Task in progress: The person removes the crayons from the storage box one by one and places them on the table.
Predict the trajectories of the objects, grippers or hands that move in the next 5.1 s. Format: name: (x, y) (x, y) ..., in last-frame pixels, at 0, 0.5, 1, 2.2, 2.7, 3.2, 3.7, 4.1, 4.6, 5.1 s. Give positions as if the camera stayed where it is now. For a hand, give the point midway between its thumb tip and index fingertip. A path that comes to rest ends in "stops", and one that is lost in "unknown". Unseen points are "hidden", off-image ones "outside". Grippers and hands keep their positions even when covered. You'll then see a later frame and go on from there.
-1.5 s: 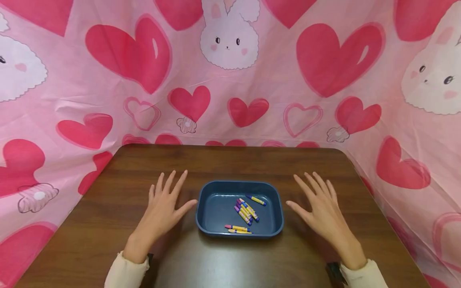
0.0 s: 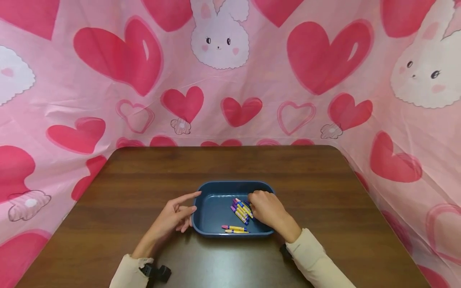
dark blue crayon: (251, 201) (251, 202) (251, 203) (268, 199) (288, 204) (290, 213) stops
right hand: (251, 207) (253, 210) (249, 207) (267, 198) (287, 201) (289, 211) (292, 214) (292, 216) (293, 210) (280, 201)

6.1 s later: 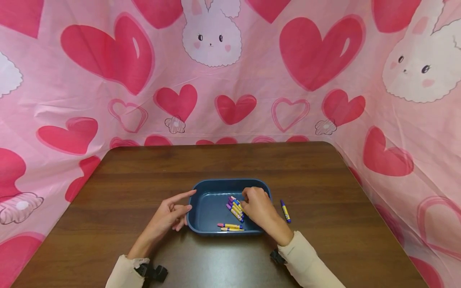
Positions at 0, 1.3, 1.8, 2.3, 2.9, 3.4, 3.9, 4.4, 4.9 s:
light blue crayon: (239, 203) (241, 203) (246, 200) (243, 197) (257, 194) (280, 194) (289, 205) (290, 208) (288, 210)
right hand: (242, 201) (246, 210) (246, 201) (242, 197) (255, 195) (279, 192) (290, 201) (289, 206) (290, 209)

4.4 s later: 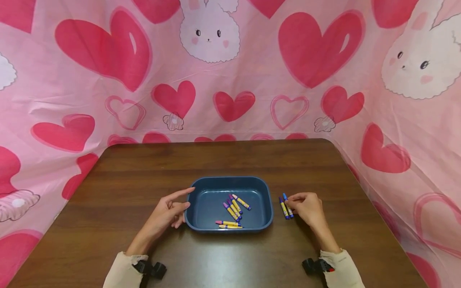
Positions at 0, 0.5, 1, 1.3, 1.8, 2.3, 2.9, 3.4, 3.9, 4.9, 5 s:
pale peach crayon: (241, 202) (241, 202) (241, 202) (241, 202) (241, 202) (238, 199) (240, 201) (240, 202) (240, 198) (279, 193) (285, 193)
right hand: (287, 203) (288, 206) (290, 201) (282, 193) (252, 190) (240, 200) (245, 207) (243, 207) (239, 200) (279, 193) (285, 193)

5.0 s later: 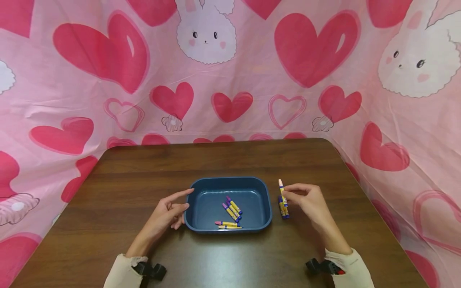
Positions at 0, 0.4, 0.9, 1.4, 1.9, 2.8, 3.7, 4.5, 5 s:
pale peach crayon: (283, 193) (291, 201) (288, 206) (287, 206) (282, 208) stops
right hand: (283, 192) (292, 200) (290, 206) (289, 208) (284, 210) (284, 206) (235, 197) (232, 209) (230, 204)

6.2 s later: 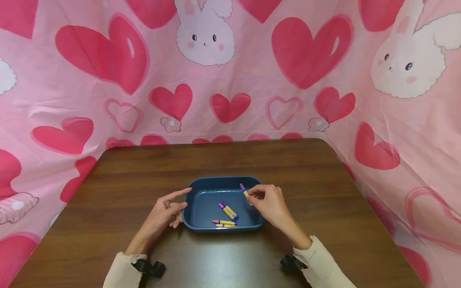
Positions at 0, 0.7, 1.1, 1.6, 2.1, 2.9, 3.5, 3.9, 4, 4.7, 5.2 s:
magenta crayon: (246, 194) (280, 189) (282, 201) (281, 205) stops
right hand: (246, 198) (282, 191) (283, 203) (282, 206) (283, 208) (271, 192) (230, 201) (231, 210) stops

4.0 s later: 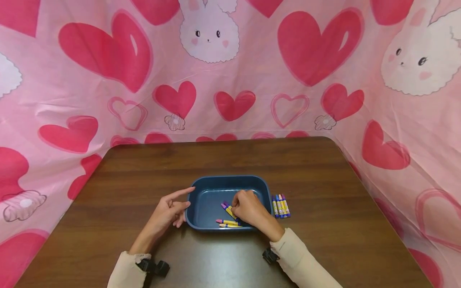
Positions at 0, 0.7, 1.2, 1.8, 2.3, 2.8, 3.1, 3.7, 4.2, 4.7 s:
dark purple crayon: (231, 208) (231, 209) (232, 207) (238, 198) (257, 188) (285, 189) (292, 198) (289, 206) stops
right hand: (235, 211) (234, 214) (234, 211) (238, 200) (256, 191) (285, 189) (294, 198) (291, 206) stops

